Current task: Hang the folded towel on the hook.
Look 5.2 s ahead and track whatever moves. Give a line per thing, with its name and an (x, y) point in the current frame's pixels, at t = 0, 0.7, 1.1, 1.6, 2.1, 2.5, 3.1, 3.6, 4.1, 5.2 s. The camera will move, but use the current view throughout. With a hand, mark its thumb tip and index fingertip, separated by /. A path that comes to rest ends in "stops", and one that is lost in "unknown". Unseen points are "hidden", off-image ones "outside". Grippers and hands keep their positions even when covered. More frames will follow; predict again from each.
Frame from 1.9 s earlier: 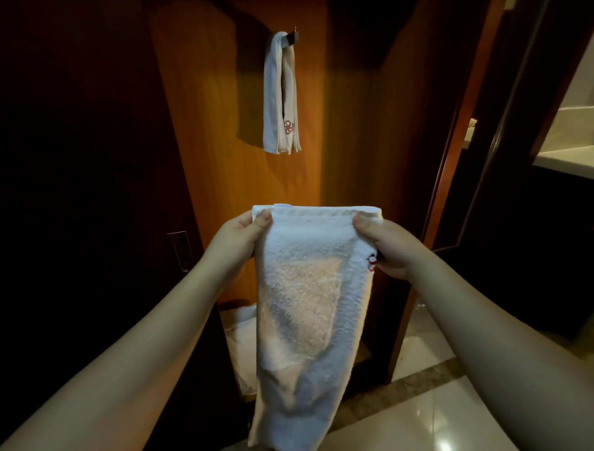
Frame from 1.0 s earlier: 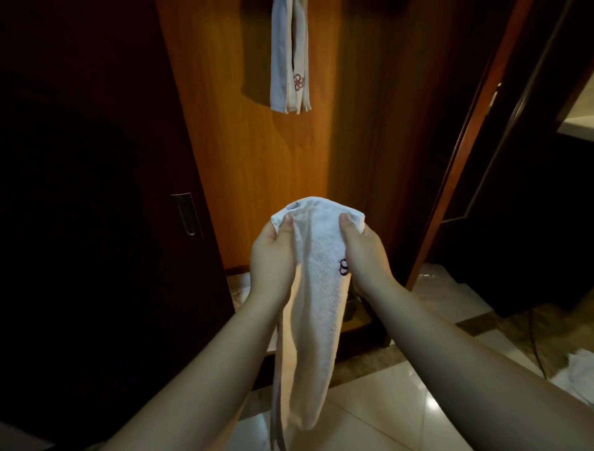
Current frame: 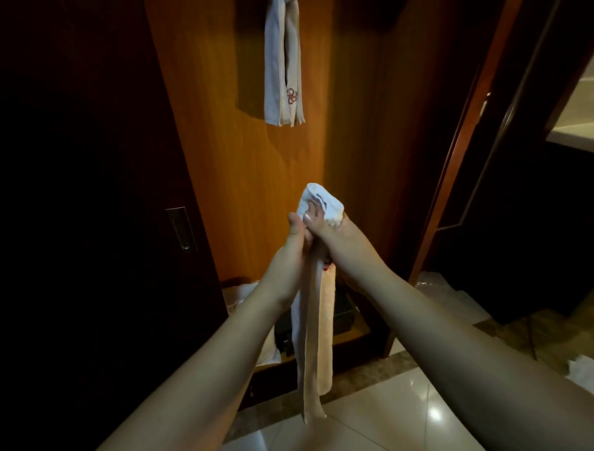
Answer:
white towel with red flower: (314, 305) (335, 304) (305, 292) (301, 275) (316, 281) (333, 289) (339, 302) (351, 273) (343, 235) (278, 61)
left hand: (297, 216)/(328, 213) (324, 207)/(331, 201) (291, 174)/(299, 179) (282, 152)/(281, 155) (289, 137)/(286, 142) (282, 141)/(279, 151) (281, 161)/(276, 176) (295, 215)/(324, 239) (314, 299)/(317, 287) (273, 85)/(305, 102)
right hand: (303, 210)/(299, 215) (328, 128)/(299, 154) (343, 238)/(302, 259) (304, 268)/(316, 256) (334, 246)/(334, 254) (328, 308)/(309, 297) (367, 320)/(323, 308) (362, 179)/(331, 190) (381, 118)/(353, 137) (305, 20)/(311, 62)

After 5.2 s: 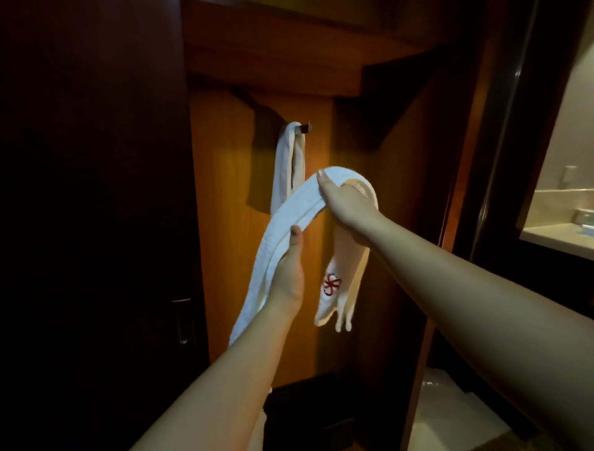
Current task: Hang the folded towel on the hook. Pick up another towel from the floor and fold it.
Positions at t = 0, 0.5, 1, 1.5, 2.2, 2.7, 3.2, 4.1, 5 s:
white towel with red flower: (304, 205) (324, 152) (314, 101) (309, 123) (304, 141) (305, 167) (303, 177) hidden hidden
left hand: (298, 219)/(319, 226) (284, 155)/(292, 161) (288, 83)/(294, 103) (286, 110)/(294, 126) (306, 148)/(310, 150) (296, 197)/(302, 215) (306, 276)/(297, 279) outside/(487, 445) outside
right hand: (320, 167)/(321, 189) (356, 147)/(347, 159) (339, 92)/(334, 104) (327, 123)/(323, 135) (310, 153)/(299, 155) (313, 192)/(312, 206) (336, 276)/(340, 279) outside outside

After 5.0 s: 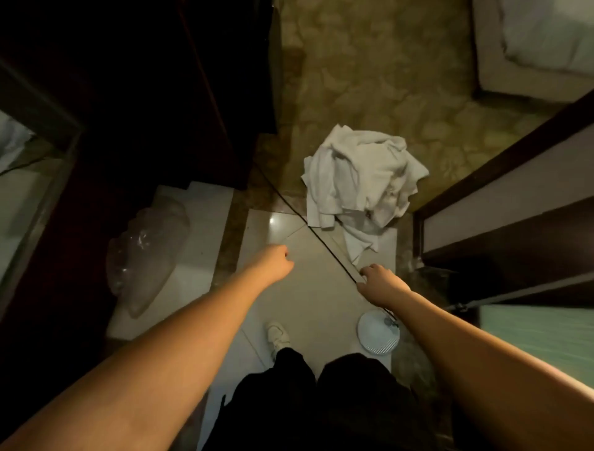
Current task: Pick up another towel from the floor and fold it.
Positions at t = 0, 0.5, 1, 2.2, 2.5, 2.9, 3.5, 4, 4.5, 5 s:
white towel with purple flower: (367, 172) (367, 172) (367, 172) (363, 141) (362, 119) (318, 128) (214, 240) outside outside hidden
left hand: (288, 260)/(285, 258) (332, 194)/(327, 196) (349, 198)/(349, 199) (364, 143)/(361, 132) (375, 73)/(373, 61) outside unknown
right hand: (358, 283)/(361, 272) (370, 210)/(373, 211) (364, 204)/(367, 205) (367, 131)/(363, 134) (378, 67)/(370, 68) outside (340, 157)/(328, 175) unknown

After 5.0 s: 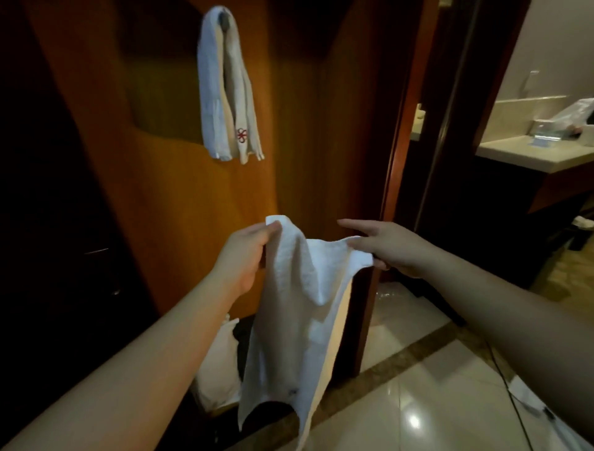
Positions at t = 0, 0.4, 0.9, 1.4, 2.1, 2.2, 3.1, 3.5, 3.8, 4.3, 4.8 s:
white towel with purple flower: (299, 321) (289, 338) (285, 332) (279, 326) (260, 330) (258, 332) (301, 325) (296, 347) (290, 350) (294, 375) (293, 393)
left hand: (277, 223)/(278, 222) (261, 218)/(278, 224) (257, 213)/(282, 220) (263, 214)/(278, 214) (202, 228)/(216, 228) (206, 231)/(220, 228) (230, 220)/(241, 217) (232, 234)/(245, 230) (242, 244)/(248, 237) (247, 287)/(257, 286) (282, 314)/(292, 314)
right hand: (348, 241)/(337, 219) (287, 239)/(274, 228) (271, 215)/(276, 222) (260, 206)/(267, 221) (312, 233)/(322, 240) (310, 235)/(321, 242) (343, 180)/(330, 191) (340, 257)/(317, 247) (360, 240)/(330, 243) (318, 278)/(308, 290) (297, 309)/(286, 310)

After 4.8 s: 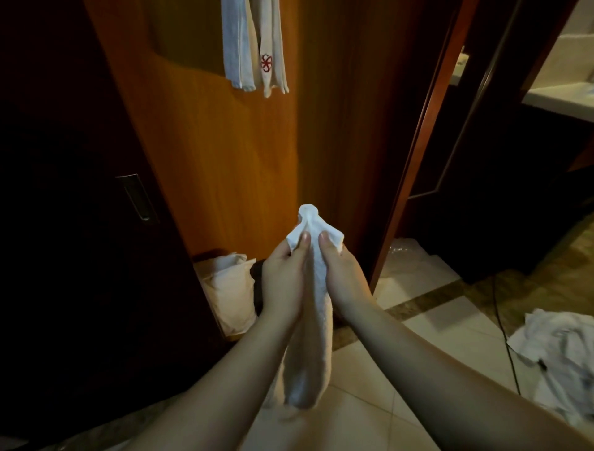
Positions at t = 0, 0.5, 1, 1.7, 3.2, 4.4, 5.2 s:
white towel with purple flower: (311, 312) (314, 301) (329, 293) (342, 261) (300, 227) (330, 241) (343, 199)
left hand: (307, 237)/(315, 239) (306, 230)/(322, 226) (314, 216)/(345, 218) (344, 177)/(346, 175) (270, 74)/(263, 90) (276, 178)/(312, 197) (310, 271)/(315, 258)
right hand: (321, 234)/(309, 237) (326, 213)/(308, 220) (334, 203)/(320, 206) (373, 105)/(320, 132) (301, 245)/(295, 240) (352, 151)/(319, 165) (389, 66)/(359, 87)

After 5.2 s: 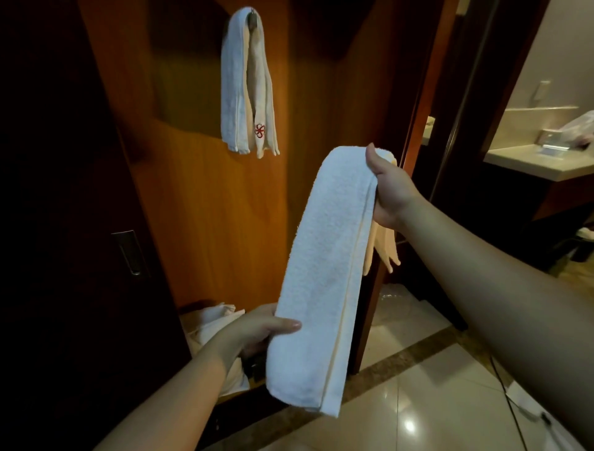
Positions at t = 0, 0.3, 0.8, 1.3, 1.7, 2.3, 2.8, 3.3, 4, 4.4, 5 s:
white towel with purple flower: (332, 256) (327, 240) (311, 180) (280, 134) (294, 108) (278, 36) outside outside (227, 14) (219, 29) (219, 80)
left hand: (303, 327)/(307, 313) (290, 343)/(295, 326) (244, 263)/(245, 265) (293, 165)/(299, 170) (281, 108)/(287, 120) (238, 35)/(256, 50) outside/(205, 3) outside/(188, 9) (188, 8)/(197, 40) (200, 41)/(212, 56) (222, 109)/(230, 124)
right hand: (366, 146)/(343, 161) (358, 127)/(337, 146) (324, 100)/(313, 131) (278, 58)/(278, 98) (325, 52)/(314, 86) (327, 39)/(318, 57) outside outside/(265, 0) (267, 11)/(255, 26) (269, 30)/(255, 40) (278, 112)/(279, 123)

